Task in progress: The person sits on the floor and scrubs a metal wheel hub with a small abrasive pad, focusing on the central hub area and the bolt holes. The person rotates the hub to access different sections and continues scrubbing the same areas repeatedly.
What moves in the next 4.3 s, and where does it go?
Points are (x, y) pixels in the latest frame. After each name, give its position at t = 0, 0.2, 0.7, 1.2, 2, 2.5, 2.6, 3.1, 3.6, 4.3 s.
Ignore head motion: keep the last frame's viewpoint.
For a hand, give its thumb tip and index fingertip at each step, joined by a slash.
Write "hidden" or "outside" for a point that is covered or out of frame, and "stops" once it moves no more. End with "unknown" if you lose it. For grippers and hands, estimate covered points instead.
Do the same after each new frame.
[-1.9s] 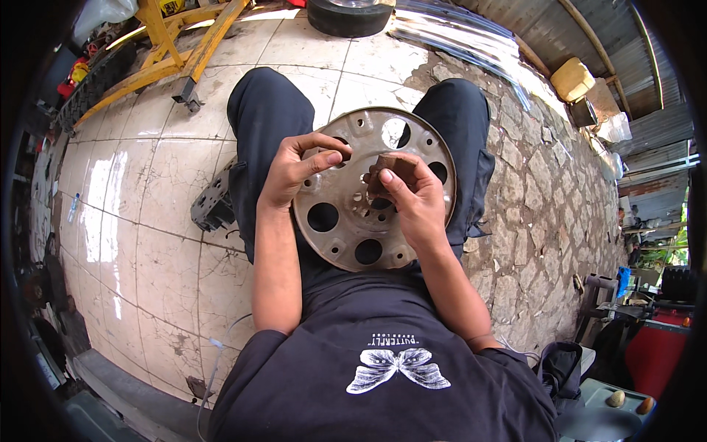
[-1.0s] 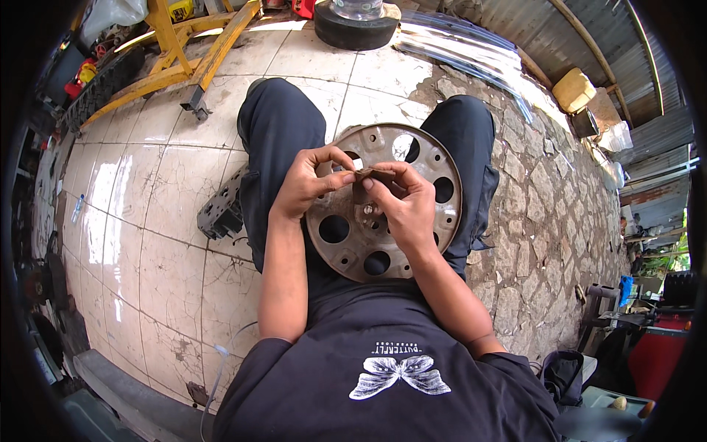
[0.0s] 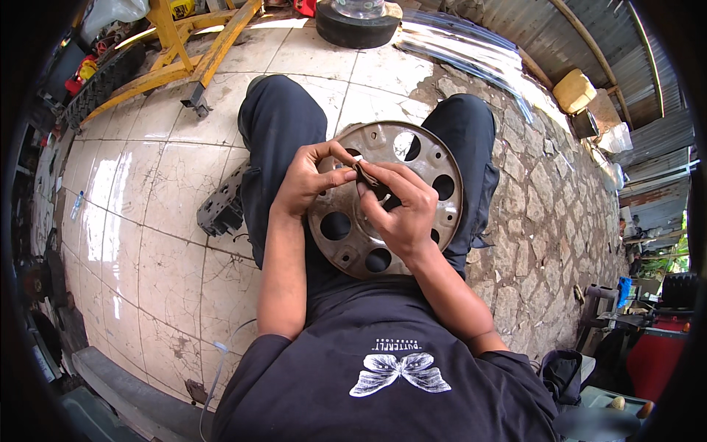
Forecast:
small dark abrasive pad: (371, 179) (372, 179) (395, 160) (378, 146) (373, 146) (380, 170) (378, 160) (370, 149) (375, 164) (379, 161)
left hand: (354, 178)/(351, 166) (355, 178)/(349, 168) (333, 152)/(358, 124) (324, 138)/(362, 126) (337, 149)/(363, 129) (335, 146)/(363, 130) (335, 147)/(364, 131) (336, 142)/(363, 131) (334, 137)/(362, 130) (329, 141)/(357, 129)
right hand: (364, 185)/(364, 164) (360, 188)/(363, 164) (391, 164)/(390, 148) (371, 148)/(368, 132) (369, 150)/(368, 139) (375, 167)/(374, 158) (372, 161)/(371, 151) (366, 152)/(364, 143) (371, 166)/(369, 158) (375, 165)/(372, 155)

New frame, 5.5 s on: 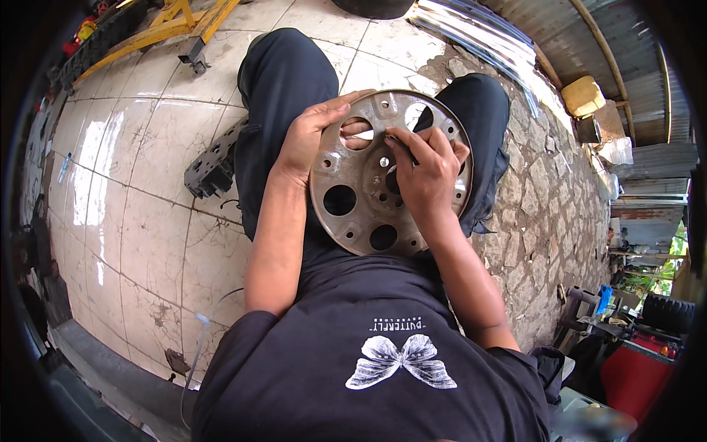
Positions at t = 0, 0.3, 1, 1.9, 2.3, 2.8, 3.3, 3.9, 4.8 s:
small dark abrasive pad: (398, 143) (399, 129) (401, 118) (395, 126) (383, 153) (417, 179) (415, 180) (398, 160) (402, 148)
left hand: (344, 103)/(373, 95) (347, 101)/(372, 94) (346, 100)/(373, 95) (342, 103)/(370, 97) (336, 106)/(367, 98) (329, 90)/(372, 90) (331, 92)/(368, 103) (330, 89)/(390, 104) (339, 92)/(390, 103)
right hand: (390, 137)/(391, 127) (391, 130)/(392, 120) (392, 123)/(392, 114) (387, 127)/(390, 120) (378, 152)/(378, 141) (403, 179)/(413, 164) (401, 180)/(411, 163) (391, 162)/(394, 148) (395, 154)/(396, 141)

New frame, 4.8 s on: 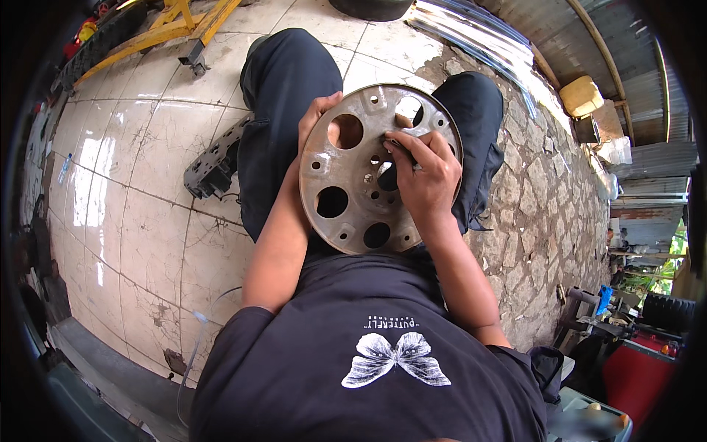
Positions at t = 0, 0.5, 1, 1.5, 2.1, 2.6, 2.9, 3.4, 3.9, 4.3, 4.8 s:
small dark abrasive pad: (398, 147) (400, 164) (397, 148) (395, 168) (390, 154) (401, 172) (416, 180) (395, 166) (379, 169) (381, 176) (373, 167)
right hand: (390, 153)/(391, 139) (395, 163)/(396, 151) (393, 152)/(392, 137) (395, 167)/(390, 154) (387, 159)/(383, 145) (396, 175)/(395, 161) (404, 180)/(409, 166) (389, 167)/(390, 154) (375, 173)/(371, 159) (376, 176)/(373, 163) (371, 172)/(366, 158)

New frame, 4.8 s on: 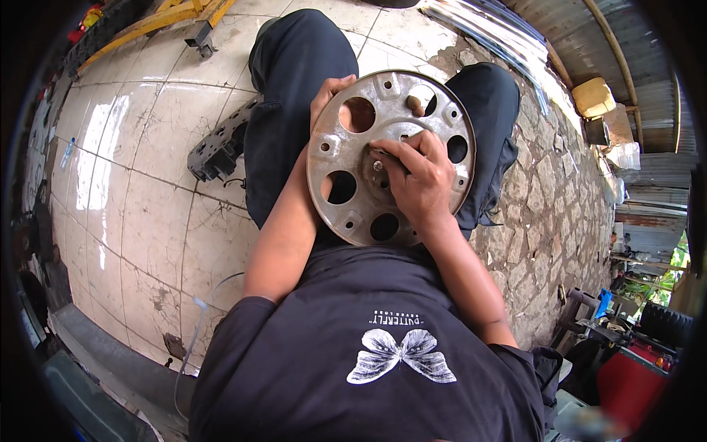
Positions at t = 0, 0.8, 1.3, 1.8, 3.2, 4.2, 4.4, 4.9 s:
small dark abrasive pad: (384, 155) (386, 152) (397, 164) (389, 155) (389, 152) (386, 152) (387, 151) (385, 140)
right hand: (381, 159)/(378, 144) (381, 160)/(379, 146) (391, 168)/(386, 153) (385, 164)/(380, 149) (381, 158)/(381, 144) (375, 152)/(375, 137) (379, 154)/(380, 139) (378, 144)/(379, 133)

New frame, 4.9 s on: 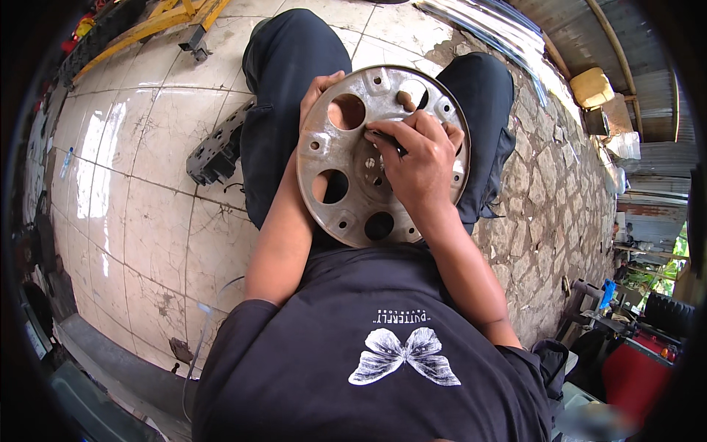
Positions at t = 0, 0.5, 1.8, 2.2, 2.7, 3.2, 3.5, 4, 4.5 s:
round perforated metal plate: (383, 156) (384, 157) (368, 140) (361, 141) stops
small dark abrasive pad: (382, 137) (392, 146) (415, 161) (352, 149) (367, 179) (367, 177) (367, 162) (369, 157) (363, 147)
left hand: (333, 71)/(383, 78) (333, 70)/(381, 77) (284, 82)/(366, 63) (296, 72)/(358, 72) (306, 70)/(362, 79) stops
right hand: (375, 142)/(375, 130) (385, 148)/(385, 136) (402, 165)/(414, 142) (351, 152)/(341, 139) (363, 175)/(359, 167) (362, 172)/(359, 166) (363, 163)/(358, 154) (365, 159)/(358, 150) (362, 149)/(356, 140)

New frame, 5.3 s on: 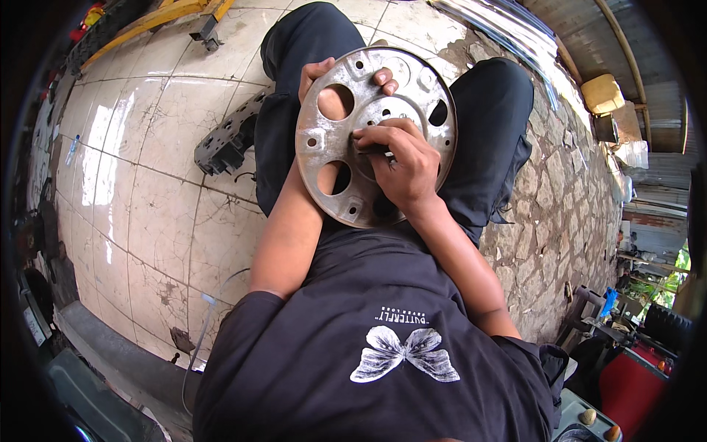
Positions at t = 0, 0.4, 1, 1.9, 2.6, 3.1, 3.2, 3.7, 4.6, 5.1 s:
small dark abrasive pad: (371, 148) (373, 151) (369, 144) (378, 146) (385, 143) (375, 138) (389, 146) (372, 132) (391, 149) (377, 135)
right hand: (376, 149)/(367, 139) (379, 152)/(369, 141) (371, 145)/(362, 136) (377, 149)/(369, 139) (374, 145)/(371, 137) (369, 141)/(369, 133) (375, 144)/(375, 136) (365, 136)/(366, 128) (376, 148)/(377, 140) (369, 137)/(369, 129)

